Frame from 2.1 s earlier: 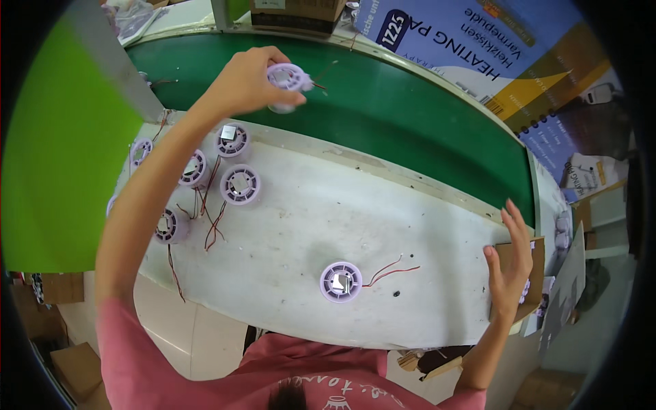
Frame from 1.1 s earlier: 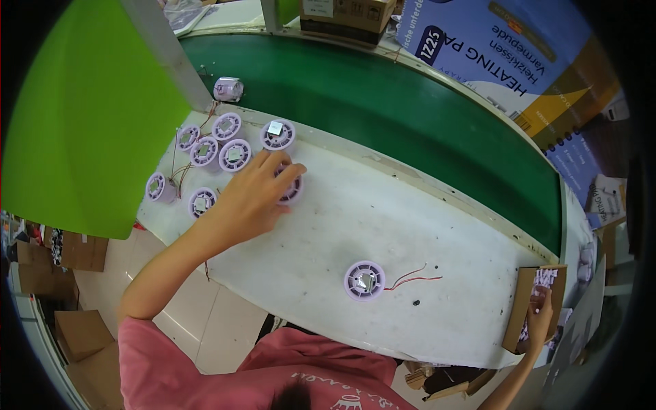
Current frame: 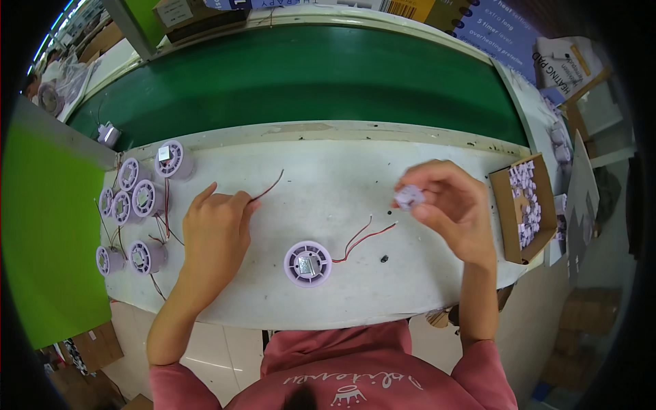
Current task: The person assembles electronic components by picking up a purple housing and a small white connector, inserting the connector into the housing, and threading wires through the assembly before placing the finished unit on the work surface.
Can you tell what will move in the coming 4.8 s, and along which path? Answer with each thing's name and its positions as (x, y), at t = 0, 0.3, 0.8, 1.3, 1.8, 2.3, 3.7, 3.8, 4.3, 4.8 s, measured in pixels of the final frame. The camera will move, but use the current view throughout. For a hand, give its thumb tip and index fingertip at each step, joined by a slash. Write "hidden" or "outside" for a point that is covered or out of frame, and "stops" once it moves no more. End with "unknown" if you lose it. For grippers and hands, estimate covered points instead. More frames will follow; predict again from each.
purple round housing with wires: (226, 216) (222, 209) (222, 209) (222, 209) (222, 209) hidden (257, 181) (258, 180) (258, 184) (292, 181)
small lilac connector piece: (409, 196) (363, 179) (346, 167) (338, 172) (332, 183) (321, 184) (298, 161) (299, 162) (309, 175) (328, 166)
left hand: (249, 211)/(247, 211) (290, 187)/(295, 186) (300, 170)/(300, 182) (311, 193)/(312, 199) (314, 200)/(313, 198) (302, 196)/(296, 185) (282, 229)/(272, 157) (285, 229)/(274, 155) (292, 227)/(280, 152) (318, 215)/(305, 144)
right hand: (415, 211)/(412, 179) (368, 192)/(357, 160) (354, 182)/(343, 148) (336, 186)/(332, 153) (332, 198)/(328, 174) (327, 195)/(323, 171) (305, 179)/(299, 149) (308, 178)/(303, 150) (315, 187)/(304, 171) (346, 181)/(327, 159)

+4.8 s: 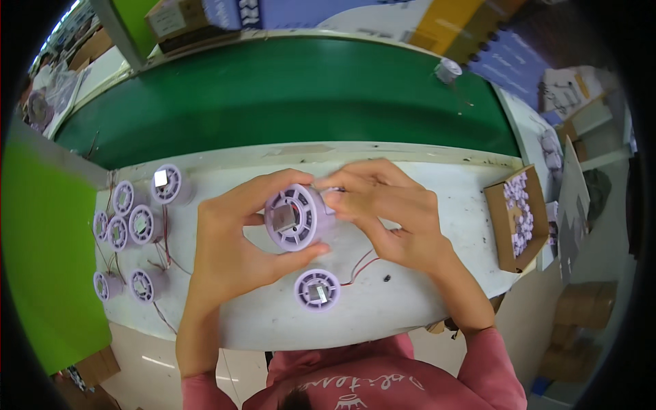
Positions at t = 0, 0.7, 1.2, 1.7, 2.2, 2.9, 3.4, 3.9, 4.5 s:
purple round housing with wires: (297, 216) (120, 142) stops
purple round housing with wires: (447, 71) (447, 71) (438, 93) (423, 128) (218, 244) (231, 234) stops
small lilac connector piece: hidden hidden hidden (516, 220) (402, 206) (348, 188) (342, 198) (338, 205) (331, 221)
left hand: (321, 245)/(306, 176) (242, 76)/(238, 54) (404, 54)/(414, 45) (386, 135)/(392, 118) (260, 221)/(262, 213) (316, 212)/(324, 208) (316, 208)/(315, 210) (319, 214)/(318, 218) (321, 228)/(306, 214)
right hand: (347, 212)/(330, 193) (508, 216)/(515, 201) (498, 222)/(504, 214) (509, 225)/(515, 216) (399, 219)/(392, 197) (342, 201)/(338, 172) (341, 215)/(331, 186) (338, 221)/(327, 192) (333, 231)/(316, 205)

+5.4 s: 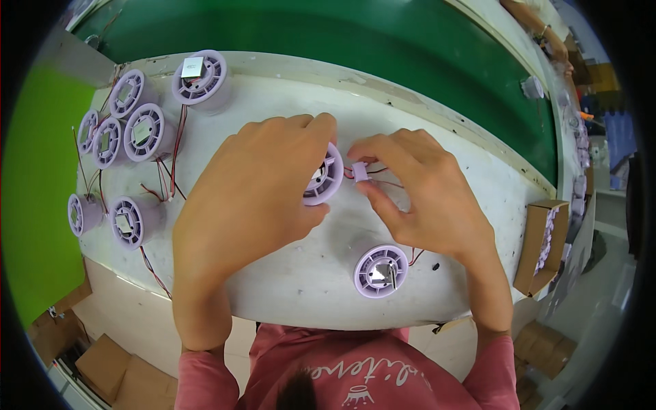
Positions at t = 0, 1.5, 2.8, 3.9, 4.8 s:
purple round housing with wires: (321, 174) (410, 201) outside outside outside
small lilac connector piece: (360, 171) (450, 197) hidden hidden hidden
small lilac connector piece: hidden hidden (531, 243) (536, 263) (457, 176)
left hand: (311, 208)/(326, 143) (406, 257)/(430, 158) (266, 7)/outside (392, 140)/(398, 103) (418, 170)/(411, 167)
right hand: (375, 187)/(362, 159) (432, 207)/(462, 184) (529, 255)/(536, 247) (533, 273)/(531, 252) (449, 188)/(457, 156)

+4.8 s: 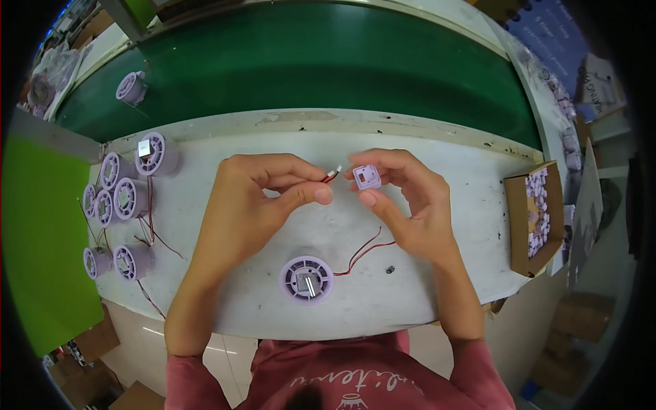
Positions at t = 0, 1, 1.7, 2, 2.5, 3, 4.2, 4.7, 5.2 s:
purple round housing with wires: (442, 40) (442, 40) hidden hidden hidden hidden (284, 245) (283, 249) (288, 266)
small lilac connector piece: (367, 177) (376, 191) (369, 199) (372, 206) (375, 198) (360, 201) (385, 213) (379, 219) (378, 244)
left hand: (323, 183)/(322, 182) (330, 197)/(328, 193) (329, 207)/(325, 219) (331, 219)/(327, 230) (328, 207)/(320, 214) (319, 214)/(307, 190) (271, 294)/(256, 206) (279, 318)/(263, 205) (293, 318)/(271, 218)
right hand: (361, 191)/(362, 157) (357, 188)/(349, 180) (345, 221)/(339, 192) (342, 229)/(336, 194) (340, 218)/(345, 190) (339, 216)/(339, 190) (307, 246)/(291, 206) (314, 254)/(308, 225) (321, 268)/(299, 255)

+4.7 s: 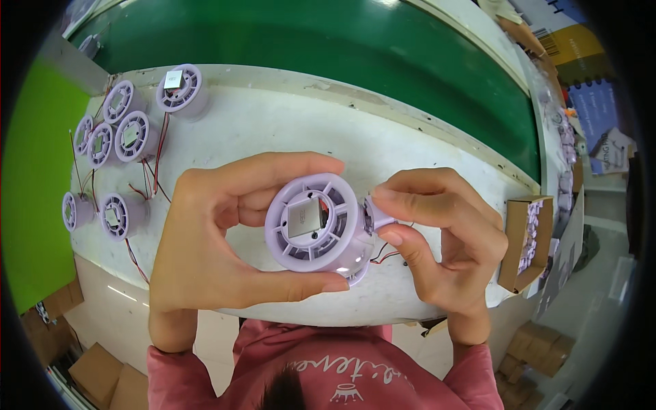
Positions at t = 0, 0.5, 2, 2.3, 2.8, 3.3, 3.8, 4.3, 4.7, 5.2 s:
purple round housing with wires: (318, 224) (325, 244) (275, 11) stops
purple round housing with wires: (358, 275) (358, 275) (358, 275) (335, 266) (329, 265) (322, 263) (322, 263) (322, 263) (322, 263) (319, 258)
small lilac connector piece: (379, 212) (374, 236) (293, 8) stops
small lilac connector piece: hidden hidden (527, 242) (503, 241) (447, 200) (423, 189) (408, 195) (398, 219) (385, 216) (376, 218)
left hand: (328, 299)/(331, 171) (342, 301)/(353, 187) (354, 208)/(361, 151) (315, 285)/(331, 231) (325, 237)/(323, 232) (394, 207)/(383, 214) (383, 194)/(379, 190) (385, 227)/(380, 239) (372, 212)/(361, 189) (318, 296)/(335, 230)
right hand: (378, 233)/(384, 202) (385, 249)/(386, 232) (521, 248)/(532, 238) (492, 251)/(507, 230) (450, 223)/(445, 176) (428, 200)/(427, 166) (404, 213)/(415, 180) (394, 229)/(403, 207) (384, 229)/(396, 171) (384, 230)/(374, 196)

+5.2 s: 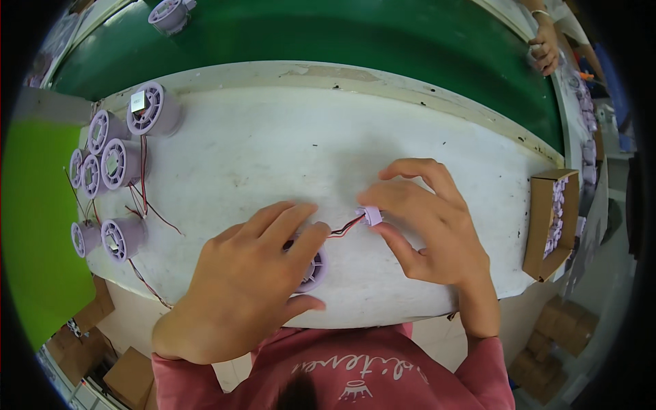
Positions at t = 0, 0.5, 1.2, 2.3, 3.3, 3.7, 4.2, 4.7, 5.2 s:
purple round housing with wires: (308, 269) (306, 257) (310, 283) (300, 278) (332, 327) (341, 346) (341, 321) (346, 343) (357, 326)
small lilac connector piece: (372, 215) (371, 227) (361, 226) (353, 258) (389, 314) (392, 332) (393, 305) (403, 327) (414, 294)
left hand: (315, 304)/(325, 235) (329, 267)/(331, 222) (337, 234)/(353, 184) (313, 322)/(323, 238) (344, 362)/(364, 275) (353, 372)/(379, 296) (343, 371)/(364, 266) (347, 395)/(370, 284) outside/(361, 235)
right hand: (385, 227)/(366, 192) (381, 240)/(366, 216) (377, 239)/(368, 219) (362, 270)/(357, 249) (383, 336)/(400, 315) (404, 334)/(404, 327) (397, 319)/(405, 309) (383, 340)/(417, 324) (393, 314)/(420, 291)

